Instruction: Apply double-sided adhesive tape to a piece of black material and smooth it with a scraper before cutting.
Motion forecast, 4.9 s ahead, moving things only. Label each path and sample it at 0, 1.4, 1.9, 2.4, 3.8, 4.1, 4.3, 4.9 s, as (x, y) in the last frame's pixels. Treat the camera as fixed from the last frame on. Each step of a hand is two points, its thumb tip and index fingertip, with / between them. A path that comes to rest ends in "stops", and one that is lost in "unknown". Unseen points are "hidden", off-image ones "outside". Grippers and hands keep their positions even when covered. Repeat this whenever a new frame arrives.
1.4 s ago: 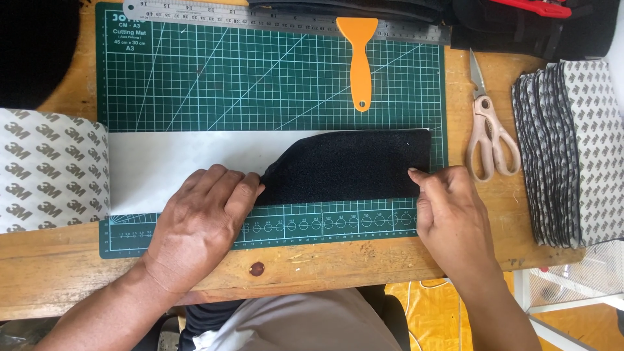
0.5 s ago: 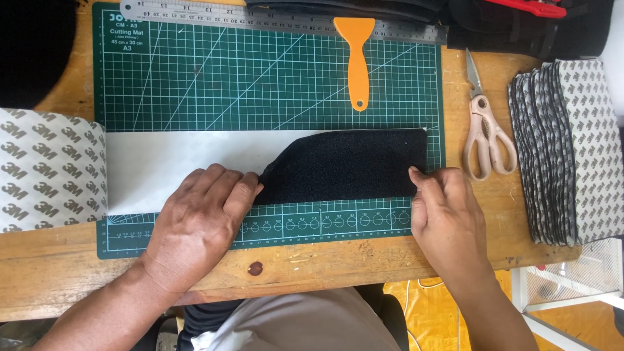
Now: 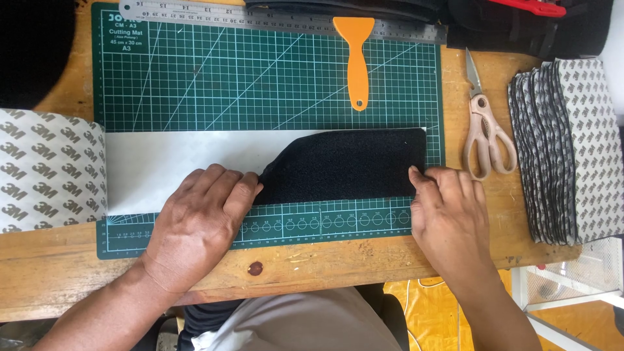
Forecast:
left hand: (256, 189)/(252, 184) (256, 188)/(252, 183) (256, 187)/(252, 182) (257, 187)/(252, 181) (249, 187)/(253, 182) (243, 186)/(253, 183) (236, 187)/(251, 181) (227, 189)/(251, 180)
right hand: (423, 197)/(412, 174) (422, 183)/(413, 146) (417, 181)/(416, 139) (417, 177)/(417, 132) (394, 175)/(418, 128) (391, 178)/(387, 131) (409, 182)/(350, 157) (392, 193)/(342, 172)

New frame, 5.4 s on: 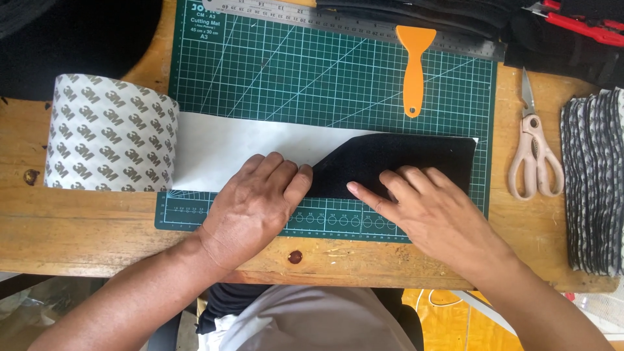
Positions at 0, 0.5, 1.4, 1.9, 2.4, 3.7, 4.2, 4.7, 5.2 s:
black fabric piece: (390, 164) (391, 164) (392, 168) (394, 168) (377, 168) (398, 169) (396, 163) (399, 167) (381, 170)
orange plastic scraper: (414, 66) (414, 66) (414, 66) (416, 64) (427, 172) (520, 195) (344, 198) (415, 201) (410, 167)
right hand: (403, 199)/(351, 184) (399, 202)/(348, 188) (441, 150)/(429, 133) (416, 88)/(429, 89) (443, 181)/(426, 165) (542, 206)/(526, 177) (357, 215)/(343, 192) (441, 218)/(414, 198) (428, 183)/(407, 159)

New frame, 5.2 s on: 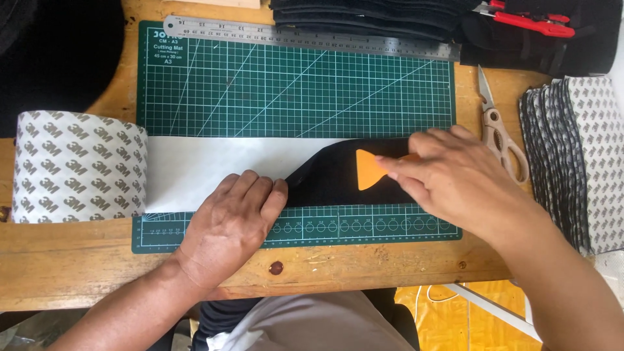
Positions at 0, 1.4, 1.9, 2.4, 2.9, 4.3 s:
black fabric piece: (349, 175) (362, 173) (357, 175) (356, 176) (355, 176) (363, 159)
orange plastic scraper: (378, 169) (422, 171) (379, 159) (368, 158) (362, 158) (337, 162)
right hand: (396, 182)/(376, 162) (432, 198)/(427, 169) (384, 185)/(383, 155) (379, 186)/(373, 155) (376, 188)/(366, 154) (352, 190)/(338, 157)

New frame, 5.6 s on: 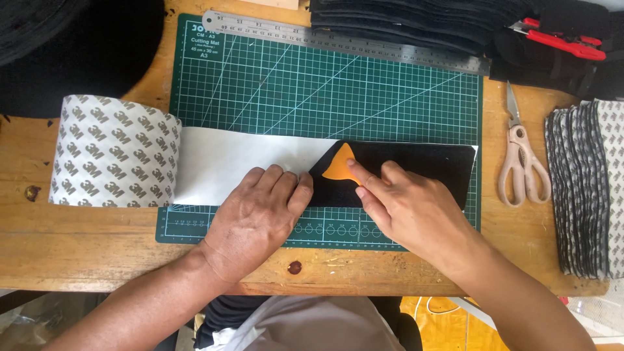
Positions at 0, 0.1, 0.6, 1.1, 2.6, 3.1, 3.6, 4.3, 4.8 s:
black fabric piece: (395, 158) (397, 161) (397, 161) (394, 163) (389, 157) (387, 159) (384, 158) stops
orange plastic scraper: (347, 167) (344, 166) (340, 167) (335, 169) (322, 168) (316, 168) (313, 165) (311, 163) (307, 159)
left hand: (285, 188)/(304, 178) (286, 189)/(305, 177) (284, 191)/(304, 172) (284, 192)/(303, 173) (284, 187)/(293, 168) (279, 186)/(291, 168) (294, 184)/(287, 169) (297, 185)/(284, 166) (297, 184)/(281, 165)
right hand: (361, 195)/(349, 163) (357, 193)/(345, 161) (355, 195)/(342, 162) (350, 195)/(336, 164) (336, 194)/(324, 164) (330, 195)/(319, 163) (327, 192)/(316, 161) (327, 189)/(314, 156) (323, 184)/(310, 153)

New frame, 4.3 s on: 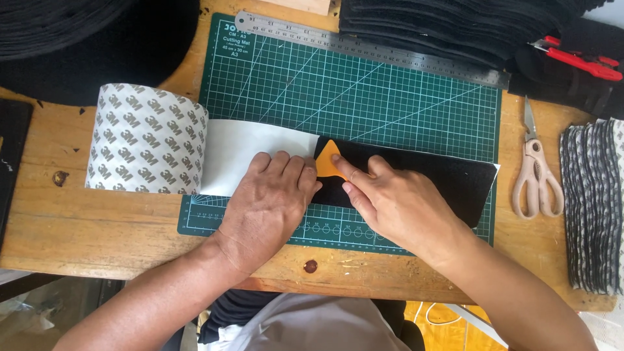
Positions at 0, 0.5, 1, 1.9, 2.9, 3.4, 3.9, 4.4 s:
black fabric piece: (404, 164) (403, 160) (399, 159) (359, 180) (397, 178) (396, 169) (394, 169) (379, 160)
orange plastic scraper: (333, 164) (329, 160) (325, 159) (349, 142) (471, 175) (367, 188) (374, 192) (347, 186)
left hand: (319, 185)/(307, 166) (319, 184)/(304, 165) (317, 184)/(304, 165) (305, 194)/(325, 173) (340, 199)/(344, 165) (292, 174)/(326, 172) (295, 181)/(320, 179) (302, 180)/(326, 174)
right hand: (348, 190)/(336, 158) (344, 185)/(332, 154) (339, 184)/(329, 153) (368, 170)/(352, 134) (493, 203)/(480, 173) (397, 207)/(370, 180) (402, 204)/(374, 183) (372, 199)/(348, 175)

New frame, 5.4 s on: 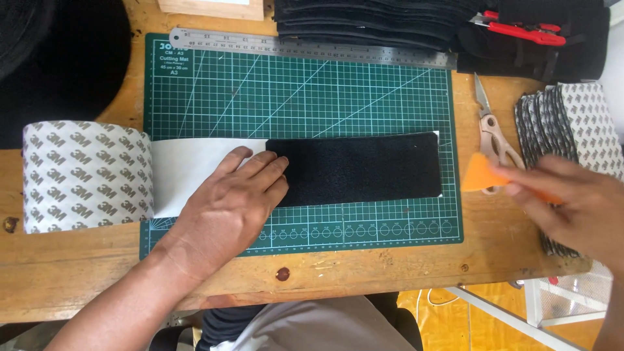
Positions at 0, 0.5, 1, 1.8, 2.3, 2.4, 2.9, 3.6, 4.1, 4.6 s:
black fabric piece: (353, 170) (343, 147) (356, 169) (360, 170) (357, 167) (358, 168) (349, 168) (344, 167) (339, 159) (330, 164)
orange plastic scraper: (492, 177) (318, 165) (409, 146) (463, 105) (459, 108) stops
pink-handled scissors: (491, 135) (491, 135) (491, 135) (491, 135) (497, 138) (500, 142) (447, 230) (315, 303) (310, 320) (282, 304)
white adhesive tape strip from 3M roll: (191, 169) (191, 169) (191, 169) (191, 169) (191, 169) (191, 169) (242, 189) (231, 184) (222, 183) (213, 186)
left hand: (260, 191)/(284, 181) (299, 198)/(293, 167) (296, 196)/(293, 166) (301, 191)/(299, 165) (304, 178)/(303, 134) (301, 175)/(296, 146) (303, 151)/(297, 140) (296, 141)/(282, 148) (284, 126)/(273, 135) (281, 130)/(268, 134)
right hand: (516, 190)/(497, 160) (336, 177)/(314, 154) (426, 163)/(407, 138) (457, 127)/(475, 82) (482, 146)/(512, 127) (481, 152)/(504, 140) (483, 261)/(407, 215) (322, 329)/(295, 279) (348, 317)/(298, 309) (295, 349)/(276, 298)

